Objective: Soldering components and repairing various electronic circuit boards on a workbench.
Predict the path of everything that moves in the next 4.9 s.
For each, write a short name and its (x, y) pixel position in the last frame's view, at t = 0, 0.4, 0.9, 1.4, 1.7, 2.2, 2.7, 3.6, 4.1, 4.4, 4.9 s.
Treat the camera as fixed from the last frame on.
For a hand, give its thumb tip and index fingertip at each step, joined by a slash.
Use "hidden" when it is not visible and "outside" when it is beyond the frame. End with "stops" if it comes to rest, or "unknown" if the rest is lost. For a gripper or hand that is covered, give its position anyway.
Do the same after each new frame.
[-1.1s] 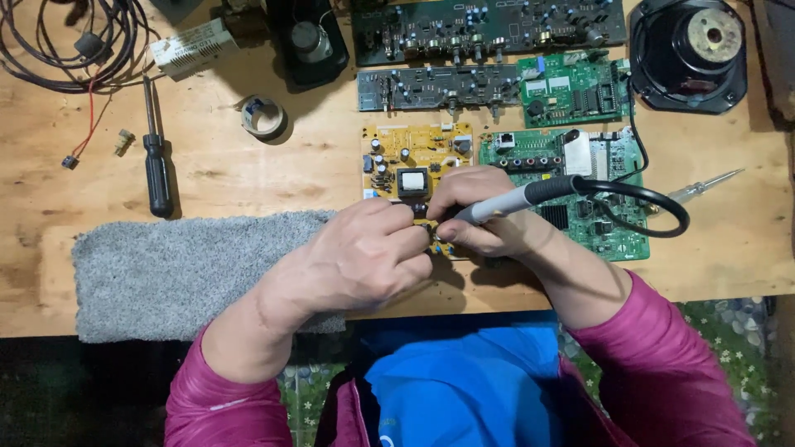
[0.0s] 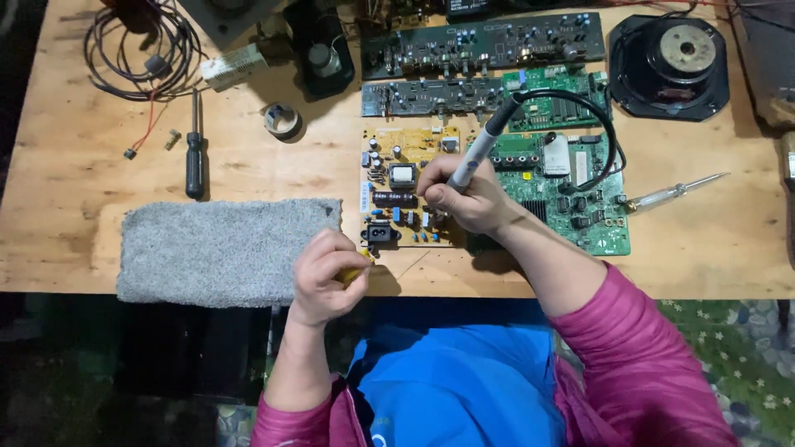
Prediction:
gray soldering iron with black cord: (473, 158) (456, 166) (457, 159) (460, 159) (454, 159) (446, 161) (461, 154) (503, 141) (549, 113) (536, 130) (508, 148)
yellow solder wire spool: (353, 272) (357, 274) (354, 275) (360, 276) (372, 274) (371, 275) (366, 271) (366, 256) (371, 219) (374, 198) (379, 162)
left hand: (369, 264)/(370, 266) (371, 261)/(372, 264) (370, 262)/(371, 267) (375, 264)/(378, 269) (387, 263)/(389, 267) (384, 264)/(388, 269) (382, 259)/(384, 262) (373, 249)/(377, 248) (399, 152)/(405, 150) (399, 171)/(403, 166) (395, 168)/(395, 168)
right hand: (422, 187)/(420, 199) (410, 197)/(410, 205) (412, 194)/(412, 208) (417, 195)/(416, 209) (412, 195)/(415, 210) (406, 198)/(412, 212) (420, 186)/(421, 202) (447, 170)/(435, 178) (495, 133)/(467, 143) (481, 152)/(458, 162) (447, 165)/(437, 174)

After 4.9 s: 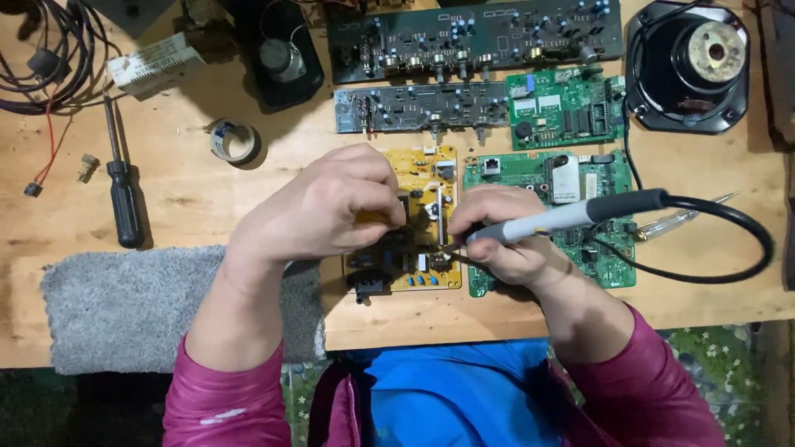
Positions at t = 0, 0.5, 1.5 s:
gray soldering iron with black cord: (538, 223) (519, 202) (519, 180)
right hand: (466, 249)/(445, 237) (456, 235)/(440, 233) (463, 209)/(442, 211)

